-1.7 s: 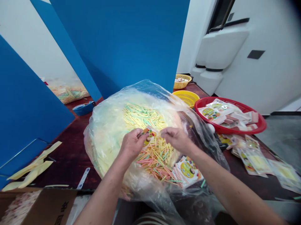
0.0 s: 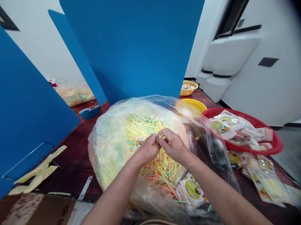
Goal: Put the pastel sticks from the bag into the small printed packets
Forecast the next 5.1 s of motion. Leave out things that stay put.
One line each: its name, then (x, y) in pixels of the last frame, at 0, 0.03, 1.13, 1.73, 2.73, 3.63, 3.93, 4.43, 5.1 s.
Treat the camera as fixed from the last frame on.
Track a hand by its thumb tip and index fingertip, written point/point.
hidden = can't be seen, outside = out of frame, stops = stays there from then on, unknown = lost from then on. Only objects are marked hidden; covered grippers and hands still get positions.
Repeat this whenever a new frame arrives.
small printed packet: (138, 146) (138, 146) (146, 162) (153, 159) (164, 163) (163, 160) (162, 161) (198, 153) (197, 156)
bunch of pastel sticks: (159, 138) (159, 139) (151, 145) (157, 153) hidden hidden hidden hidden hidden
left hand: (160, 145)/(161, 142) (160, 145)/(161, 140) (149, 151)/(148, 160) (150, 157)/(156, 152) (162, 156)/(167, 156) (158, 158)/(163, 160) (158, 160)/(165, 155) (169, 165)/(172, 153) (170, 171)/(171, 171)
right hand: (161, 140)/(159, 141) (162, 139)/(161, 141) (161, 139)/(156, 138) (168, 153)/(162, 153) (173, 159)/(163, 154) (185, 154)/(173, 151) (176, 152)/(163, 152) (202, 152)/(198, 147) (202, 149)/(200, 146)

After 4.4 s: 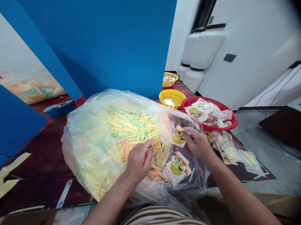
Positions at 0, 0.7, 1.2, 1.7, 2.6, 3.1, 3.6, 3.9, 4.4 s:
small printed packet: hidden hidden hidden (179, 167) (179, 167) (179, 167) (181, 170) (176, 162) (163, 163)
bunch of pastel sticks: hidden hidden (152, 124) (150, 116) (168, 141) (190, 150) (192, 168) (203, 154) (172, 147)
left hand: (154, 151)/(156, 140) (155, 156)/(156, 156) (152, 156)/(154, 154) (145, 137)/(144, 131) (177, 147)/(172, 154) (185, 157)/(183, 153) (180, 158)/(179, 158) (179, 154)/(178, 158) (162, 154)/(163, 159)
right hand: (182, 135)/(179, 132) (183, 133)/(181, 131) (156, 127)/(153, 126) (148, 117)/(150, 120) (168, 138)/(157, 136) (193, 148)/(192, 152) (198, 170)/(194, 172) (205, 154)/(202, 154) (181, 151)/(177, 151)

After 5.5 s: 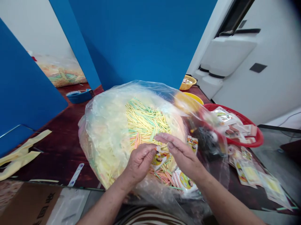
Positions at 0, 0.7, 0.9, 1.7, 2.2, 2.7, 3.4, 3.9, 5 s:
small printed packet: (159, 158) (145, 147) (148, 148) (145, 145) (149, 141) (197, 154) (197, 150) stops
green stick: hidden (159, 122) (157, 130) hidden hidden hidden hidden hidden hidden
bunch of pastel sticks: hidden hidden hidden hidden hidden hidden (156, 127) (154, 124) (158, 138)
left hand: (153, 152)/(159, 149) (138, 147)/(143, 141) (142, 146)/(147, 139) (140, 143)/(145, 137) (153, 149)/(152, 136) (171, 163)/(171, 166) (157, 162)/(157, 164) (157, 122)/(160, 126) (164, 131)/(161, 136)
right hand: (167, 149)/(159, 136) (161, 124)/(162, 129) (160, 128)/(161, 134) (151, 134)/(148, 119) (158, 146)/(153, 148) (196, 140)/(194, 138) (159, 136)/(158, 135) (153, 128)/(154, 130) (164, 138)/(160, 137)

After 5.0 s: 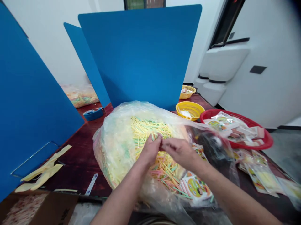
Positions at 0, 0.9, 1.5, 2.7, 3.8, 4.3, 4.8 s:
small printed packet: (197, 189) (207, 184) (198, 176) (177, 164) (178, 167) (203, 156) hidden
bunch of pastel sticks: (161, 143) (216, 181) (212, 174) (189, 150) hidden hidden hidden
left hand: (166, 137)/(164, 141) (205, 190)/(197, 176) (196, 165)/(195, 169) (177, 155)/(178, 160) (173, 156)/(177, 156) (193, 178)/(195, 179) (178, 176)/(176, 179)
right hand: (166, 143)/(162, 143) (219, 179)/(219, 186) (216, 172)/(214, 175) (198, 165)/(189, 159) (186, 172)/(179, 155) (208, 153)/(201, 148) (157, 134)/(157, 131)

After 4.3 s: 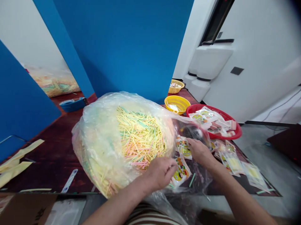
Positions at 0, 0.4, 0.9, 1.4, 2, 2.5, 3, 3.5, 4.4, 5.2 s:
small printed packet: (181, 171) (181, 171) (181, 171) (181, 171) (181, 171) (181, 171) (181, 171) (181, 171) (186, 171) (178, 162)
bunch of pastel sticks: hidden (145, 125) (138, 122) (129, 120) (133, 131) (136, 130) (146, 128) (163, 137) (195, 161) (183, 154)
left hand: (175, 168)/(177, 169) (161, 167)/(159, 171) (139, 125)/(138, 126) (126, 116)/(127, 117) (135, 125)/(134, 125) (135, 122)/(136, 122) (124, 120)/(124, 121) unknown
right hand: (190, 145)/(185, 141) (144, 127)/(144, 125) (140, 122)/(142, 124) unknown

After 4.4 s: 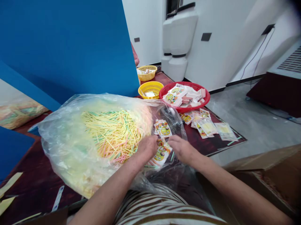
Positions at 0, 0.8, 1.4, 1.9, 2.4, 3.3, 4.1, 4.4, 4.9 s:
small printed packet: (161, 152) (145, 150) (141, 153) (169, 129) (166, 130) stops
bunch of pastel sticks: (167, 140) (146, 140) hidden hidden hidden hidden hidden hidden hidden
bunch of pastel sticks: hidden hidden hidden hidden (116, 128) (100, 124) (95, 131) (107, 132) (139, 128)
left hand: (158, 143)/(158, 144) (142, 143)/(143, 151) (134, 140)/(140, 138) (141, 151)/(145, 147) (113, 149)/(118, 146) unknown
right hand: (171, 147)/(167, 151) (157, 150)/(148, 150) (139, 155)/(128, 139) (165, 124)/(162, 120) (113, 130)/(116, 128) (108, 136)/(104, 133) (108, 131)/(110, 137) (113, 130)/(116, 134) (138, 132)/(137, 135)

